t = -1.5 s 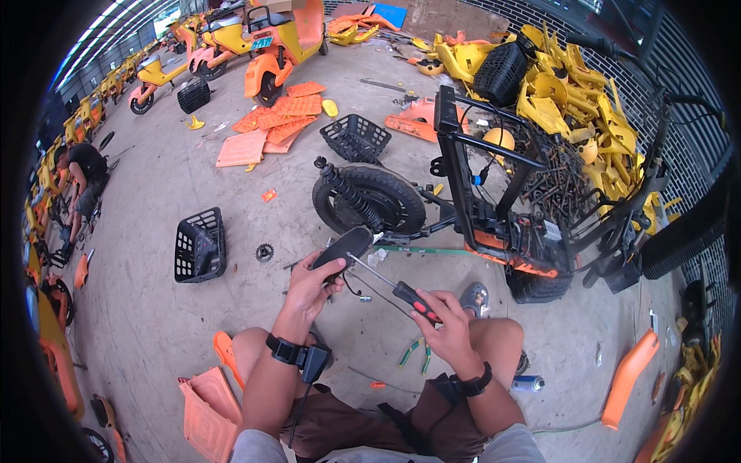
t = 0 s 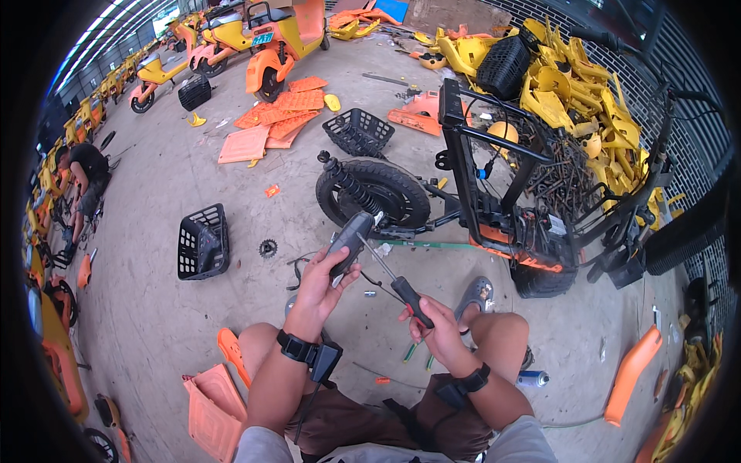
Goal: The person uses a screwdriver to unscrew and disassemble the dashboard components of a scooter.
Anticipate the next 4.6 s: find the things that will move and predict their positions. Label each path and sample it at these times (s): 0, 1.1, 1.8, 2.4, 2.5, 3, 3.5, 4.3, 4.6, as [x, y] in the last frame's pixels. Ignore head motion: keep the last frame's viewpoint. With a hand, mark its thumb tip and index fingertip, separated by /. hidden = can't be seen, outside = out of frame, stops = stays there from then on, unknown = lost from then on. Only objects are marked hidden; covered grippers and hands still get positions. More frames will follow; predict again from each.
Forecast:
black oval scooter dashboard unit: [350, 242] [305, 232] [300, 233] [301, 235] [301, 235] [303, 231] [331, 238] [373, 239] [374, 241]
black and red screwdriver: [399, 285] [391, 303] [381, 342] [375, 342] [375, 342] [379, 319] [413, 302] [421, 301] [419, 300]
left hand: [343, 249]/[344, 246] [300, 240]/[297, 222] [292, 244]/[291, 226] [293, 245]/[294, 226] [293, 245]/[294, 226] [297, 242]/[294, 223] [332, 254]/[332, 234] [363, 257]/[357, 229] [364, 258]/[359, 231]
right hand: [425, 300]/[408, 304] [396, 308]/[394, 310] [378, 347]/[383, 344] [374, 347]/[381, 345] [374, 347]/[381, 345] [378, 328]/[382, 327] [419, 307]/[406, 311] [430, 302]/[408, 310] [429, 302]/[406, 311]

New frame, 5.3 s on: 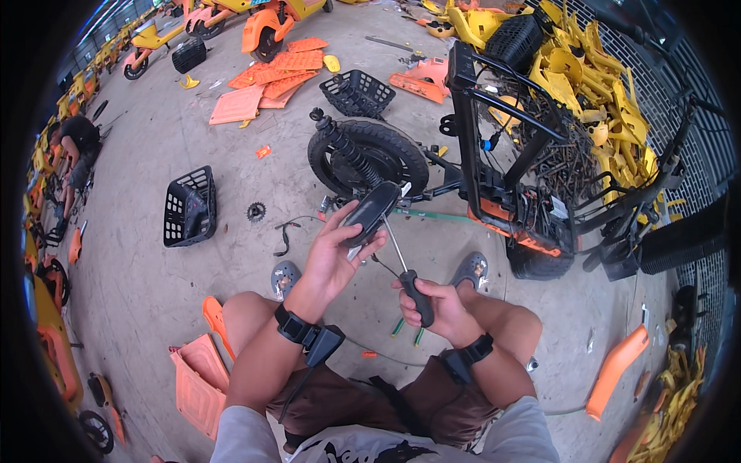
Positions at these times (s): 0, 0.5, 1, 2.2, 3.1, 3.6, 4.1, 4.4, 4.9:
black oval scooter dashboard unit: [370, 213] [390, 225] [394, 228] [410, 241] [397, 232] stops
black and red screwdriver: [408, 277] [411, 273] [415, 270] [413, 251] [435, 243] stops
left hand: [359, 227]/[358, 202] [369, 225]/[385, 226] [380, 236]/[389, 234] [386, 254]/[395, 261] [387, 258]/[380, 210] [391, 260]/[384, 213] [389, 259]/[384, 216] [387, 259]/[383, 220] [385, 256]/[383, 224]

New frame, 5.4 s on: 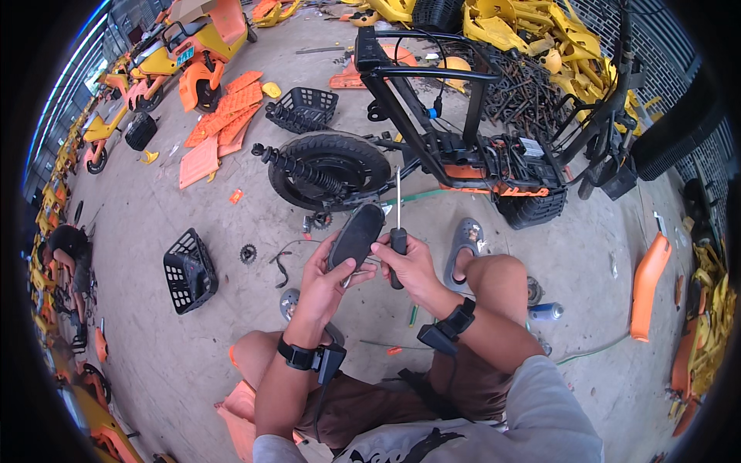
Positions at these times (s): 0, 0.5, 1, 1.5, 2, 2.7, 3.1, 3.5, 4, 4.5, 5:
black oval scooter dashboard unit: [355, 238] [354, 235] [318, 225] [305, 214] [317, 209] [324, 196] [302, 210] [304, 205] stops
black and red screwdriver: [398, 233] [395, 231] [405, 215] [428, 152] [375, 153] [369, 167] [337, 193] [388, 178] [341, 173] [334, 181] [337, 175]
left hand: [353, 260]/[347, 231] [350, 261]/[341, 228] [325, 243]/[307, 222] [307, 223]/[289, 212] [307, 220]/[294, 205] [296, 186]/[308, 182] [260, 198]/[288, 172] [253, 199]/[293, 170] stops
right hand: [375, 245]/[377, 246] [396, 227]/[377, 234] [413, 237]/[416, 213] [442, 127]/[436, 96] [389, 132]/[386, 83] [347, 184]/[347, 170] [318, 202]/[321, 189] [483, 162]/[437, 131] [367, 151]/[401, 120] [362, 169]/[396, 132] [366, 160]/[394, 125]

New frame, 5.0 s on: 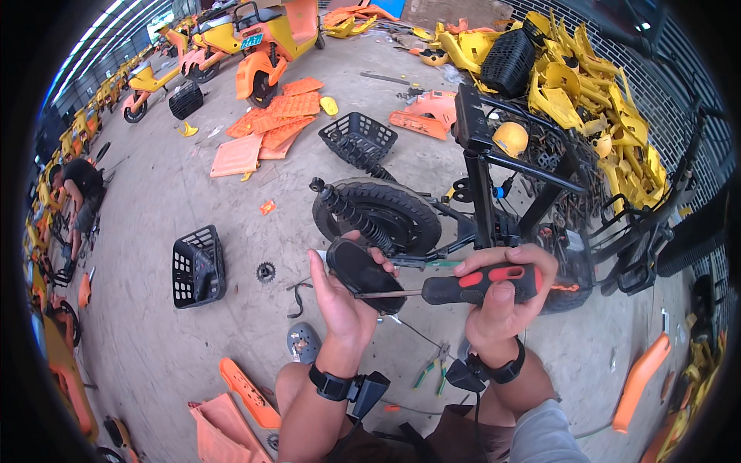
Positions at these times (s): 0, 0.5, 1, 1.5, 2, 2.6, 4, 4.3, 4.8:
black oval scooter dashboard unit: [365, 275] [358, 276] [352, 276] [355, 280] [352, 280] hidden [348, 283] stops
black and red screwdriver: [446, 289] [435, 282] [418, 288] [411, 289] [408, 299] [413, 289] [407, 284] [408, 280] [419, 279]
right hand: [490, 292]/[516, 250] [462, 274]/[486, 219] [456, 291]/[476, 219] [458, 298]/[490, 203] [459, 323]/[496, 214] [442, 299]/[479, 222] [444, 294]/[458, 232] [443, 290]/[453, 237] [461, 278]/[459, 233]

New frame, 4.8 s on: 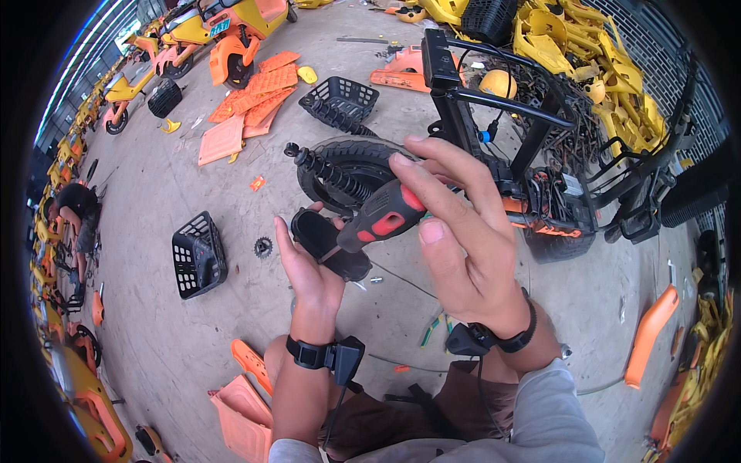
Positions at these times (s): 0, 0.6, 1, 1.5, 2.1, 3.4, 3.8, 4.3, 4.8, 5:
black oval scooter dashboard unit: [329, 244] [329, 246] [329, 245] [328, 246] [326, 245] [267, 263] [310, 268] [421, 324] [380, 308] [322, 281]
black and red screwdriver: [366, 226] [365, 227] [367, 228] [365, 231] [365, 231] [343, 248] [402, 138] [423, 152] [405, 184] [420, 251]
left hand: [273, 221]/[320, 204] [273, 221]/[319, 206] [274, 220]/[319, 205] [275, 221]/[320, 206] [272, 222]/[316, 206] [219, 264]/[247, 228] [321, 243]/[315, 226] [442, 309]/[429, 289] [388, 283]/[383, 276] [322, 254]/[319, 240]
right hand: [417, 221]/[401, 169] [397, 230]/[395, 170] [384, 246]/[394, 171] [405, 229]/[397, 177] [393, 231]/[397, 177] [397, 218]/[402, 192] [441, 165]/[437, 158] [402, 172]/[424, 141] [414, 220]/[414, 180] [422, 265]/[419, 260]

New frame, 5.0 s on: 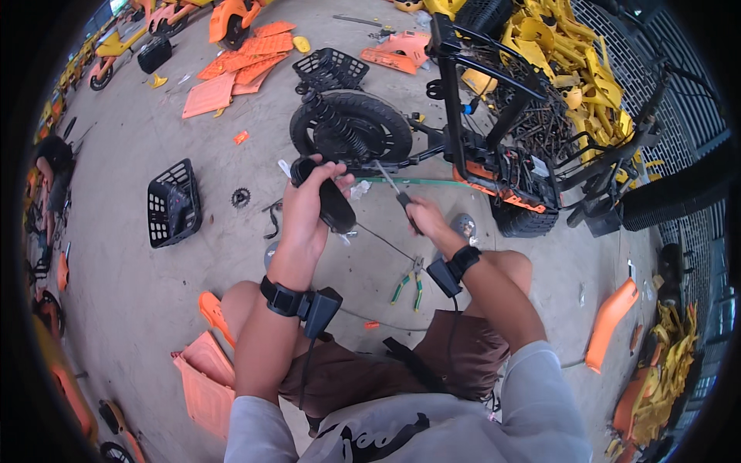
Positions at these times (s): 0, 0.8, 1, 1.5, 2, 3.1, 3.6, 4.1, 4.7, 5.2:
black oval scooter dashboard unit: [324, 196] [289, 188] [285, 190] [285, 191] [288, 190] [310, 175] [319, 174] [314, 173] [310, 174] [306, 171]
black and red screwdriver: [403, 198] [374, 280] [372, 274] [369, 270] [372, 267] [394, 221] [392, 227] [386, 228] stops
left hand: [331, 167]/[325, 160] [282, 158]/[286, 148] [278, 160]/[283, 150] [276, 161]/[282, 151] [279, 162]/[284, 150] [264, 156]/[301, 143] [271, 157]/[305, 149] [268, 159]/[297, 150] [266, 161]/[294, 151] [264, 157]/[288, 150]
right hand: [404, 210]/[401, 208] [370, 284]/[375, 282] [369, 279]/[375, 276] [369, 276]/[374, 272] [369, 269]/[375, 270] [405, 225]/[391, 221] [402, 232]/[388, 230] [394, 234]/[383, 227] stops

